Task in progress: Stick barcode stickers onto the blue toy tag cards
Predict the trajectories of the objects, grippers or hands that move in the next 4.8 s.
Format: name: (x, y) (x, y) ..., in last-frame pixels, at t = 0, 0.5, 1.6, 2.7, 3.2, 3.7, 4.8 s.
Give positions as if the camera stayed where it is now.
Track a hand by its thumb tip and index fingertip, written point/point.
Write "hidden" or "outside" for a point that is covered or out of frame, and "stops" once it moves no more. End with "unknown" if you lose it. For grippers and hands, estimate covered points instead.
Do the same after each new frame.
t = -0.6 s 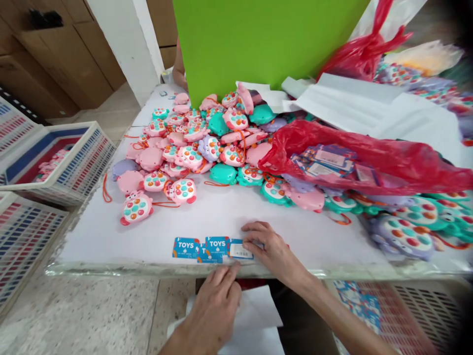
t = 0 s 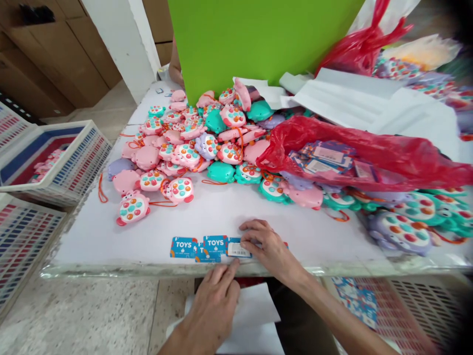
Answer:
blue toy tag card: (238, 247) (238, 247) (238, 247) (239, 247) (235, 251) (269, 245) (265, 248)
blue toy tag card: (208, 255) (208, 255) (208, 255) (208, 255) (208, 255) (199, 254) (191, 259)
blue toy tag card: (184, 248) (184, 248) (184, 248) (184, 248) (184, 248) (184, 248) (167, 254)
blue toy tag card with barcode: (288, 255) (288, 255) (288, 255) (288, 255) (288, 255) (295, 245) (292, 243)
white barcode sticker: (239, 249) (239, 249) (238, 249) (264, 248) stops
left hand: (226, 292)/(237, 294) (227, 292)/(236, 295) (228, 290)/(238, 284) (225, 289)/(236, 279) (215, 298)/(227, 292) (192, 288)/(201, 282) (175, 301)/(184, 297)
right hand: (243, 240)/(241, 248) (244, 241)/(241, 248) (243, 241)/(241, 248) (247, 243)/(245, 221) (245, 254)/(234, 247) (254, 254)/(232, 244) (227, 268)/(214, 263)

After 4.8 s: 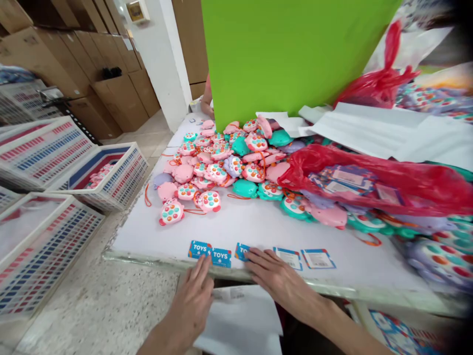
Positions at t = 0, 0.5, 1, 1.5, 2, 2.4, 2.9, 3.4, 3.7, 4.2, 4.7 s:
white barcode sticker sheet: (240, 320) (240, 320) (258, 334) (264, 340) (261, 346) (257, 344) (257, 318) stops
white barcode sticker: hidden hidden hidden hidden hidden (274, 327) (256, 255) (250, 256) stops
left hand: (206, 291)/(213, 291) (190, 286)/(195, 285) (225, 333)/(230, 336) (235, 329)/(240, 320) (255, 318)/(256, 343) (250, 311)/(250, 332) (234, 296)/(242, 305) (232, 292)/(242, 293) (235, 292)/(244, 294) stops
right hand: (252, 270)/(240, 265) (234, 259)/(227, 252) (269, 283)/(256, 283) (278, 318)/(276, 332) (274, 321)/(261, 324) (278, 318)/(266, 316) (263, 249)/(261, 253) (254, 250)/(250, 254) stops

